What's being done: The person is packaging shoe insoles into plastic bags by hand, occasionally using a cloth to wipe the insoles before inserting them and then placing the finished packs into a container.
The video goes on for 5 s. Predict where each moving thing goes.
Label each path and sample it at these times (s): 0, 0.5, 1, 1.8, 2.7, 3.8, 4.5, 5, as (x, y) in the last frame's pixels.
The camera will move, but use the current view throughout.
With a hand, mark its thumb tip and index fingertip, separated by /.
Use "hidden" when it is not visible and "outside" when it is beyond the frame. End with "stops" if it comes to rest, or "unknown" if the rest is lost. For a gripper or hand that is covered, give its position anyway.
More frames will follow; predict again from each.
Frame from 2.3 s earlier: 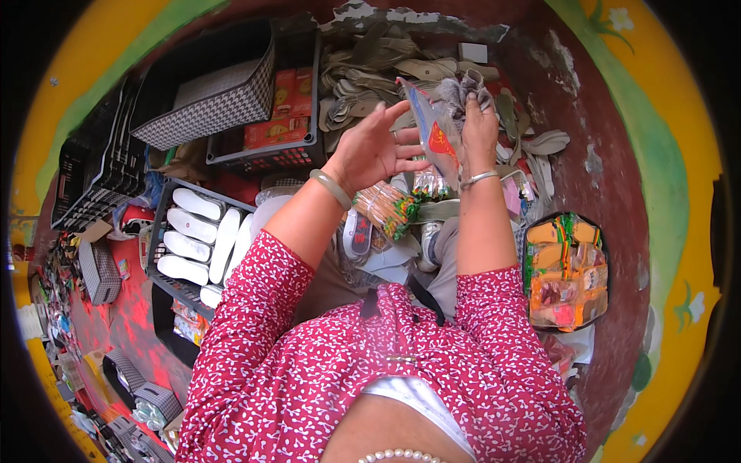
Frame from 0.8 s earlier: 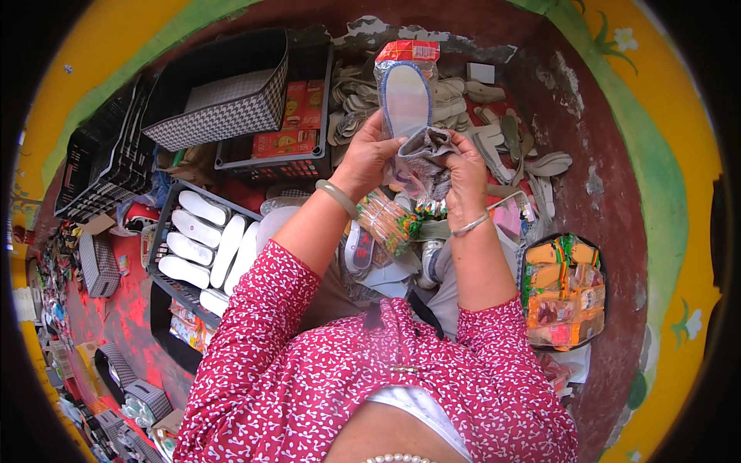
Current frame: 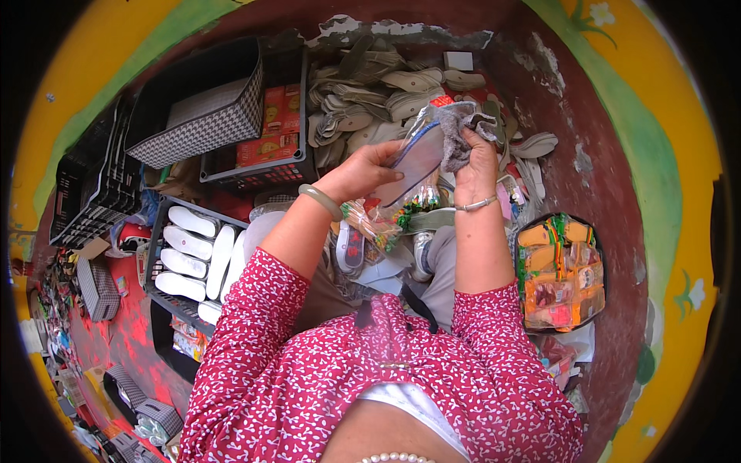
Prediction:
blue-edged white insoles in plastic bag: (417, 156) (406, 154) (392, 146) (401, 160) (403, 173) (400, 165) (402, 153) (384, 134)
grey cloth: (463, 133) (511, 119) (512, 142) (436, 138) (467, 140) (432, 165) (508, 134) (432, 126)
left hand: (403, 177)/(416, 149) (386, 174)/(405, 148) (363, 162)/(382, 142) (388, 175)/(406, 150) (386, 190)/(407, 166) (377, 182)/(398, 159) (382, 174)/(399, 148) (384, 143)/(389, 118)
right hand: (462, 125)/(469, 111) (544, 122)/(526, 102) (526, 117)/(516, 149) (488, 147)/(483, 108) (488, 127)/(498, 112) (433, 143)/(436, 119) (554, 136)/(552, 127) (461, 116)/(465, 92)

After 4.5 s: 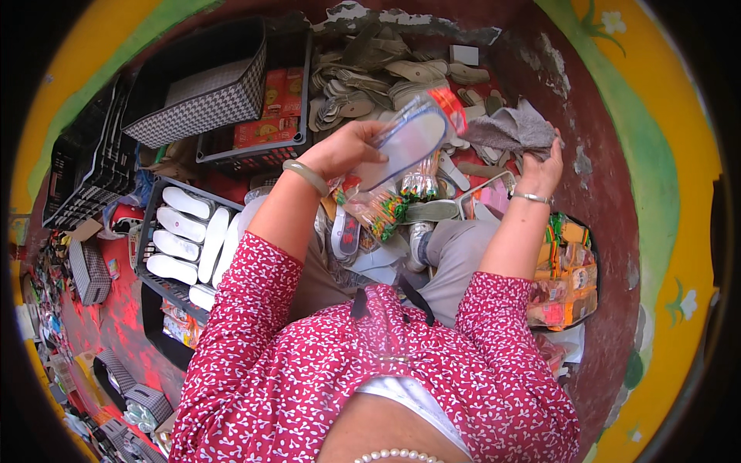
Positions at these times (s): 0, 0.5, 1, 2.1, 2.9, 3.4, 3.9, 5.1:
blue-edged white insoles in plastic bag: (405, 141) (389, 120) (372, 103) (418, 149) (426, 117) (375, 104) (397, 135) (404, 179)
grey cloth: (512, 130) (440, 115) (386, 124) (468, 127) (459, 118) (414, 112) (421, 103) (460, 137)
left hand: (385, 161)/(403, 135) (389, 129)/(395, 105) (368, 111)/(375, 89) (406, 164)/(415, 131) (402, 148)/(416, 112) (348, 97)/(378, 82) (383, 118)/(407, 102) (397, 183)/(422, 153)
right hand: (558, 136)/(556, 126) (471, 107)/(476, 84) (374, 161)/(362, 123) (465, 114)/(465, 106) (481, 111)/(472, 106) (408, 136)/(413, 95) (396, 116)/(418, 80) (461, 119)/(467, 113)

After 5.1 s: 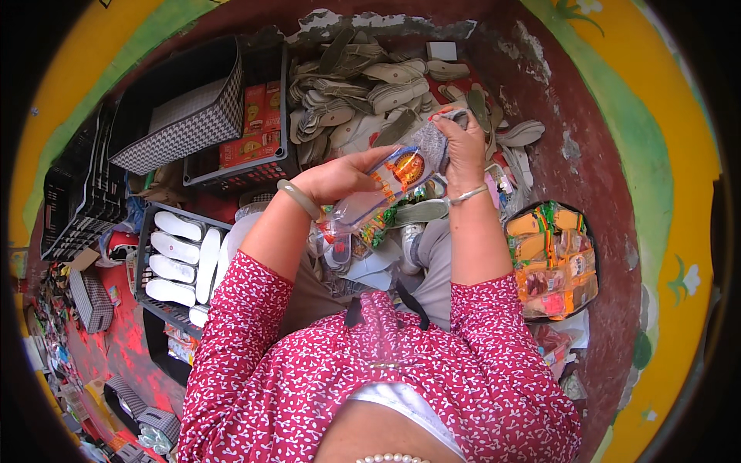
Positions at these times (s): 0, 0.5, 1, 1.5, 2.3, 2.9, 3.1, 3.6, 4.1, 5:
blue-edged white insoles in plastic bag: (384, 185) (385, 182) (367, 144) (376, 147) (375, 145) (381, 161) (373, 148) (307, 102) (337, 102) (330, 123)
grey cloth: (438, 137) (437, 132) (491, 123) (419, 129) (491, 114) (430, 133) (466, 112) (411, 132) (370, 179) (374, 156)
left hand: (377, 190)/(400, 156) (377, 188)/(401, 155) (364, 154)/(374, 115) (373, 159)/(381, 119) (372, 159)/(380, 120) (381, 167)/(393, 128) (369, 146)/(377, 116) (310, 108)/(307, 79) (345, 121)/(336, 83) (329, 107)/(343, 110)
right hand: (437, 118)/(442, 111) (438, 114)/(441, 117) (520, 112)/(500, 99) (424, 110)/(442, 83) (520, 114)/(498, 99) (440, 104)/(446, 96) (483, 101)/(478, 96) (437, 98)/(406, 101) (355, 156)/(348, 143) (377, 159)/(365, 142)

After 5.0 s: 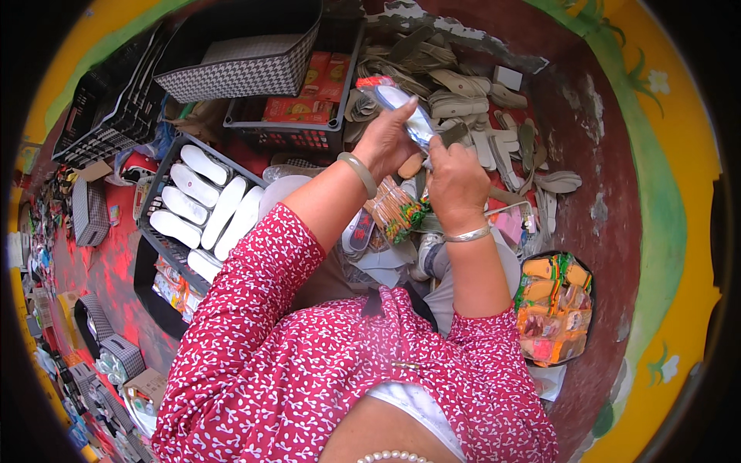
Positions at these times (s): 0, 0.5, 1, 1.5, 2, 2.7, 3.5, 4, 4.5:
blue-edged white insoles in plastic bag: (405, 113) (384, 83) (405, 95) (426, 111) (436, 107) (441, 102) (462, 133) (458, 132) (303, 174)
grey cloth: (438, 160) (488, 182) (462, 176) (462, 178) (464, 178) (500, 161) (452, 165) (465, 151) (348, 184)
left hand: (410, 98)/(418, 105) (384, 85)/(386, 66) (406, 111)/(420, 87) (441, 128)/(446, 112) (429, 147)/(446, 115) (436, 134)/(446, 102) (447, 170)/(460, 129) (422, 167)/(421, 156) (277, 231)/(286, 213)
right hand: (440, 163)/(434, 143) (481, 166)/(481, 147) (452, 163)/(456, 143) (452, 146)/(457, 149) (457, 145)/(461, 146) (532, 142)/(510, 135) (481, 134)/(481, 127) (483, 133)/(482, 121) (364, 125)/(359, 99)

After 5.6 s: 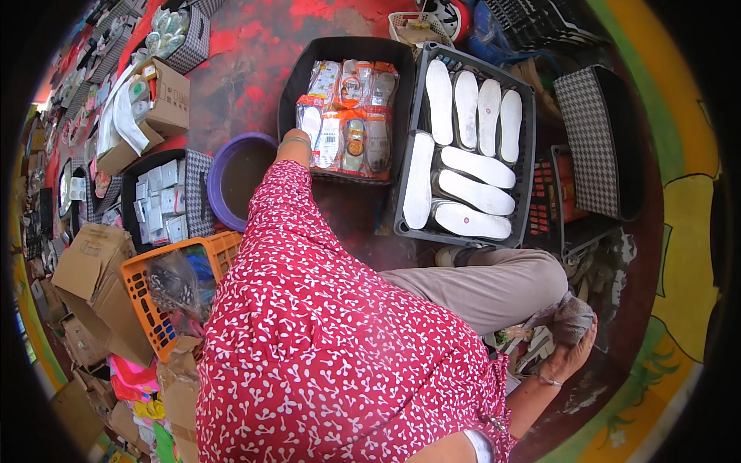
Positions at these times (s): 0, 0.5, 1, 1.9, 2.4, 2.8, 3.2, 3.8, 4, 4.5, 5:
grey cloth: (571, 321) (566, 326) (573, 364) (566, 368) (545, 368) (551, 368) (550, 367) (560, 365) (569, 366) (620, 355) (604, 363)
red insoles in orange-trimmed plastic bag: (540, 272) (540, 272) (540, 272) (540, 272) (540, 272) (530, 260) (546, 297) (618, 344) (631, 359) (639, 367) (615, 384)
left hand: (304, 127)/(300, 122) (319, 152)/(320, 141) (324, 132)/(326, 119) (606, 275)/(609, 278) (516, 277)/(518, 265) (501, 259)/(503, 245) (508, 282)/(511, 279) (596, 318)/(597, 318) (613, 332)/(612, 328) (623, 337)/(623, 339) (602, 350)/(602, 352)
right hand: (588, 329)/(591, 315) (586, 337)/(587, 324) (594, 385)/(599, 374) (566, 369)/(569, 368) (549, 372)/(553, 364) (552, 373)/(557, 365) (553, 370)/(555, 362) (572, 378)/(572, 371) (573, 378)/(578, 371) (610, 360)/(623, 363) (603, 362)/(613, 361)

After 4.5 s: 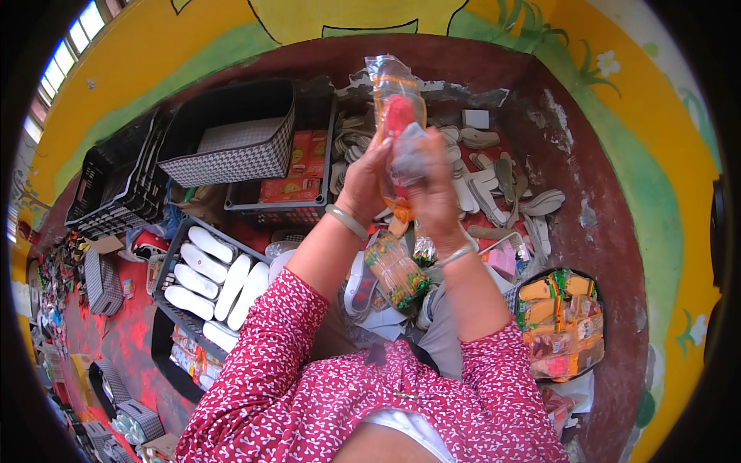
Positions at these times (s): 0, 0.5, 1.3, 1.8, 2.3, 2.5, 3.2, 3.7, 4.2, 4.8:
grey cloth: (412, 154) (447, 162) (459, 184) (491, 181) (460, 192) (467, 184) (501, 188) (489, 212) (488, 185) (508, 183)
red insoles in orange-trimmed plastic bag: (398, 137) (429, 185) (430, 229) (435, 226) (435, 249) (433, 247) (444, 245) (432, 241) (443, 232) (450, 234)
left hand: (391, 144)/(408, 133) (417, 175)/(433, 164) (441, 195)/(455, 188) (436, 198)/(444, 161) (447, 237)/(466, 199) (447, 239)/(468, 199) (441, 231)/(464, 189) (444, 216)/(454, 198) (456, 229)/(456, 208) (458, 235)/(464, 224)
right hand: (419, 174)/(432, 141) (442, 165)/(450, 140) (470, 170)/(458, 164) (501, 182)/(490, 158) (458, 188)/(458, 180) (470, 178)/(470, 183) (532, 193)/(502, 163) (510, 196)/(483, 180) (486, 180)/(484, 174) (512, 176)/(509, 173)

